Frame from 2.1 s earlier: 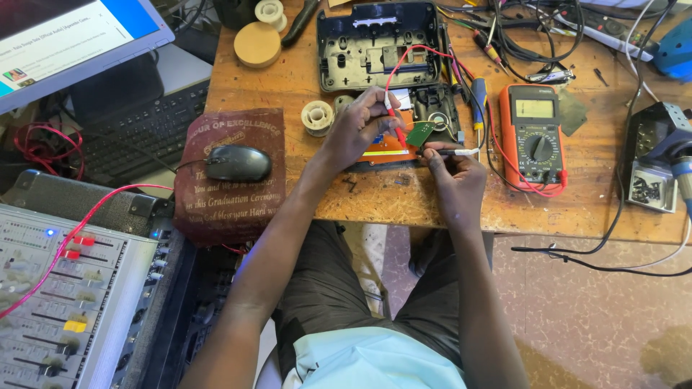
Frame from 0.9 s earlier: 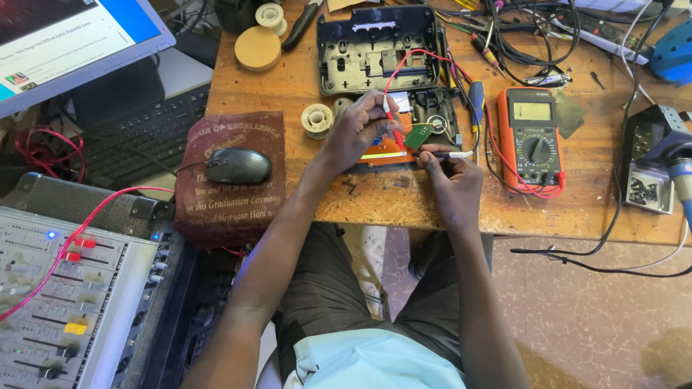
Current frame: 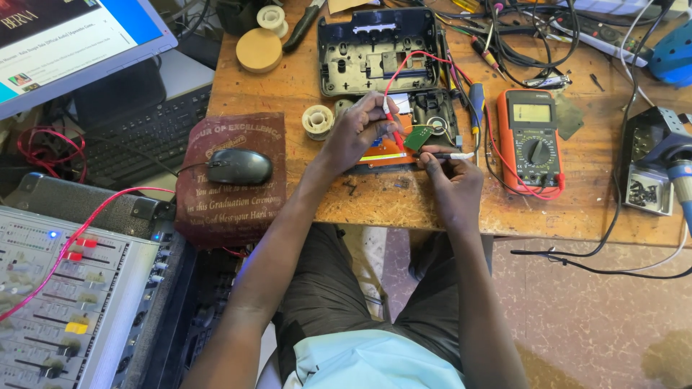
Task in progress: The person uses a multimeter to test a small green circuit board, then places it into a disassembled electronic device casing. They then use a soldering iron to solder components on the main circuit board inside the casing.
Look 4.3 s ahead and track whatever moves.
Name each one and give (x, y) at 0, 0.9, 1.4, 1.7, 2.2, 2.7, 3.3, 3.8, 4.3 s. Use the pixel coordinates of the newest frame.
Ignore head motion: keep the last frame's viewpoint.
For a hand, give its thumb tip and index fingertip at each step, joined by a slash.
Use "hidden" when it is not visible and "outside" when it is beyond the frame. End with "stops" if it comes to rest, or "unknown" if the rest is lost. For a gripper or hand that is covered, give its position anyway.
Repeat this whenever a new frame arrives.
red multimeter probe: (395, 130) (394, 130) (395, 128) (394, 127) (395, 128) (394, 127) (394, 127) (393, 129) (430, 139)
black multimeter probe: (447, 156) (446, 156) (446, 156) (446, 155) (445, 155) (445, 156) (445, 154) (446, 155) (487, 151)
left hand: (396, 125)/(401, 112) (396, 125)/(401, 113) (394, 123)/(400, 111) (397, 125)/(401, 112) (397, 124)/(401, 112) (398, 123)/(402, 112) (397, 124)/(401, 111) (397, 126)/(401, 111) (441, 128)/(442, 103)
right hand: (423, 153)/(423, 148) (420, 154)/(422, 148) (421, 154)/(422, 149) (421, 154)/(422, 149) (420, 154)/(422, 147) (420, 153)/(422, 148) (420, 155)/(422, 148) (421, 154)/(422, 148) (463, 155)/(460, 151)

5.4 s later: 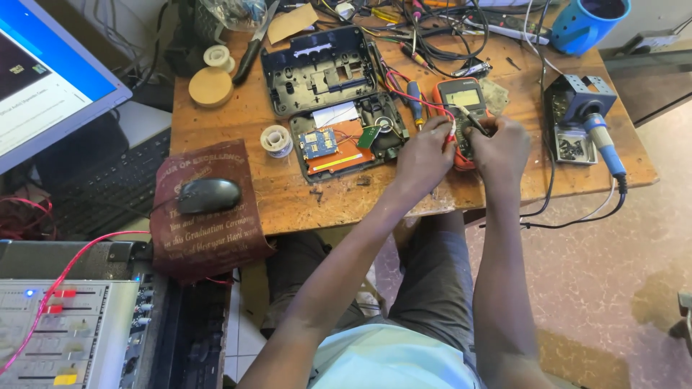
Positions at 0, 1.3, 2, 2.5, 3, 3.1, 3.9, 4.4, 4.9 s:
red multimeter probe: (450, 136) (452, 135) (457, 134) (481, 133) (491, 130) (491, 130) (468, 147) (456, 157) (449, 158)
black multimeter probe: (476, 123) (477, 124) (480, 129) (500, 130) (520, 125) (520, 131) (514, 171) stops
orange digital multimeter: (467, 120) (466, 119) (468, 122) (494, 127) (516, 123) stops
left hand: (455, 144)/(453, 129) (454, 144)/(455, 127) (457, 127)/(454, 121) (486, 141)/(486, 122) (473, 123)/(474, 99) (444, 124)/(444, 105) (428, 130)/(434, 113) (438, 134)/(439, 118) (337, 153)/(340, 134)
right hand: (468, 130)/(475, 125) (473, 128)/(477, 125) (466, 147)/(492, 115) (481, 146)/(504, 128) (488, 152)/(531, 121) (488, 133)/(518, 101) (494, 74)/(492, 56) (496, 93)/(515, 67) (374, 145)/(374, 121)

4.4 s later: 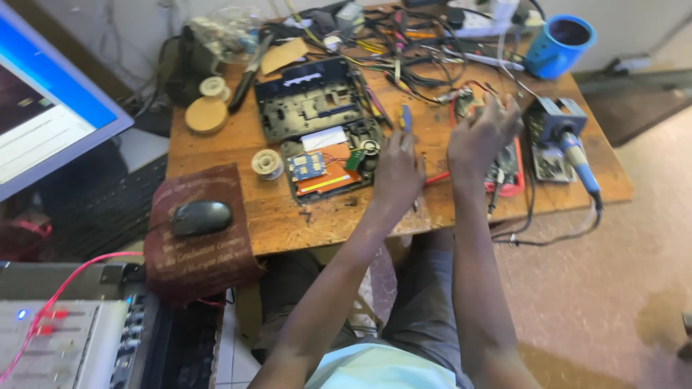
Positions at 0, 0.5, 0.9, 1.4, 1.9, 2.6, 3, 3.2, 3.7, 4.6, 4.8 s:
open device half with orange board and speaker: (332, 160) (330, 159) (329, 161) (324, 163) (326, 162) (326, 163) (329, 163) (332, 163) (334, 164) (333, 177) (332, 177)
small blue circuit board: (308, 165) (310, 167) (311, 168) (302, 164) (303, 164) (298, 167) (297, 171) (297, 171) (306, 178) (324, 204) (326, 204)
thin yellow tool: (325, 184) (325, 184) (325, 184) (325, 184) (325, 184) (325, 184) (316, 192) (319, 194) (361, 176) (362, 143) (359, 143)
left hand: (417, 158)/(417, 143) (320, 177)/(322, 160) (317, 178)/(311, 160) (307, 176)/(285, 145) (303, 180)/(284, 136) (303, 169)/(278, 136) (279, 142)/(287, 132) (291, 144)/(299, 138) (297, 155)/(305, 142) (311, 182)/(309, 177) (300, 183)/(300, 173)
right hand: (470, 118)/(485, 95) (356, 169)/(355, 147) (333, 181)/(349, 155) (341, 163)/(340, 133) (347, 165)/(351, 133) (346, 181)/(343, 168) (330, 197)/(323, 190) (331, 192)/(325, 190) (368, 185)/(363, 183) (366, 151)/(367, 149) (367, 149)/(365, 146)

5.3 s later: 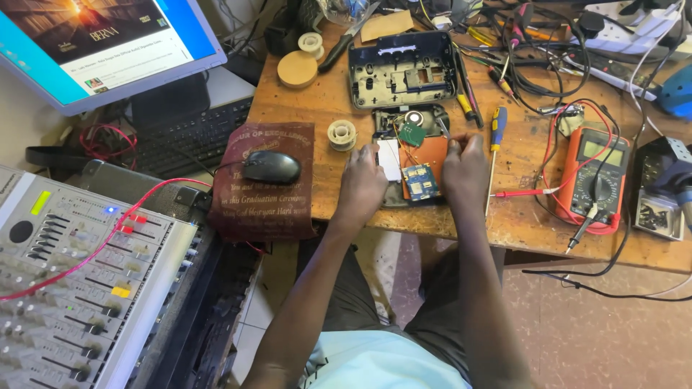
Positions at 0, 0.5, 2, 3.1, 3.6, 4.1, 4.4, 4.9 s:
small blue circuit board: (419, 182) (436, 167) (439, 156) stops
thin yellow tool: (444, 131) (439, 111) (413, 103) (429, 188) hidden hidden hidden (461, 177)
left hand: (379, 171)/(378, 152) (387, 177)/(388, 154) (350, 159)/(352, 129) (407, 170)/(413, 163) (411, 172)/(412, 168) (409, 162)/(411, 160) (409, 156)/(408, 153) (414, 150)/(420, 137)
right hand: (454, 145)/(452, 142) (449, 119)/(448, 117) (419, 112)/(414, 112) (448, 198)/(440, 191) (436, 184)/(429, 179) (430, 182)/(424, 178) (430, 189)/(427, 179) (462, 183)/(456, 176)

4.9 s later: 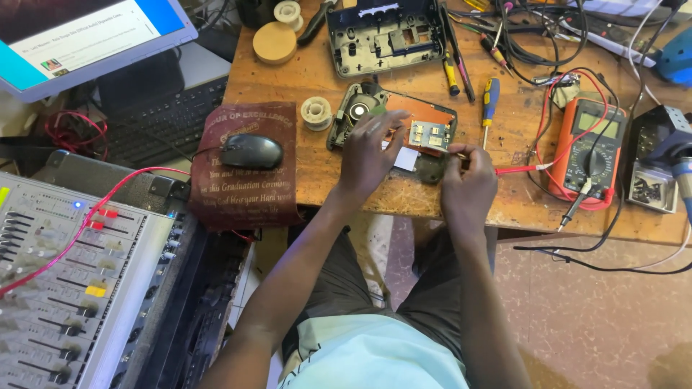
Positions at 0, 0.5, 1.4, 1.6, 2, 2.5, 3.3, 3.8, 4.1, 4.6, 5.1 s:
small blue circuit board: (429, 135) (425, 122) stops
thin yellow tool: (452, 155) (438, 157) (413, 162) stops
left hand: (402, 128)/(408, 113) (405, 137)/(409, 128) (398, 144)/(402, 140) (397, 140)/(406, 134) (409, 133)/(408, 111) (404, 134)/(404, 117) (406, 149)/(406, 140) (411, 143)/(410, 132) (401, 145)/(407, 134) (411, 141)/(411, 142) (413, 142)/(415, 144)
right hand: (453, 161)/(446, 154) (449, 131)/(444, 127) (435, 171)/(427, 162) (433, 169)/(425, 158) (411, 141)/(413, 132) (411, 142)/(413, 144) (413, 147)/(414, 147) (415, 150)/(417, 145) (416, 146)/(418, 143) (419, 145)/(422, 137) (419, 147)/(425, 141)

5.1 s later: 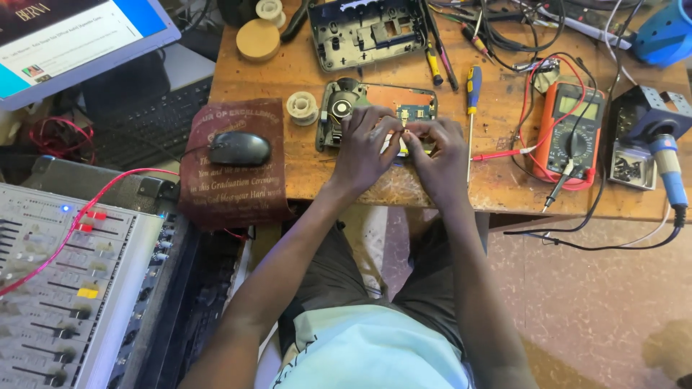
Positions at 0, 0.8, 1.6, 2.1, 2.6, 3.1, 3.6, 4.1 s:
left hand: (397, 131)/(398, 132) (401, 132)/(403, 130) (401, 128)/(407, 125) (403, 120)/(404, 115) (403, 125)/(407, 116) (403, 129)/(405, 125) (407, 128)/(409, 126) (417, 139)/(423, 135)
right hand: (403, 136)/(408, 129) (402, 136)/(406, 124) (407, 131)/(409, 131) (405, 131)/(409, 130) (405, 130)/(409, 127) (411, 132)/(413, 130) (417, 126)/(418, 124) (432, 134)/(432, 130)

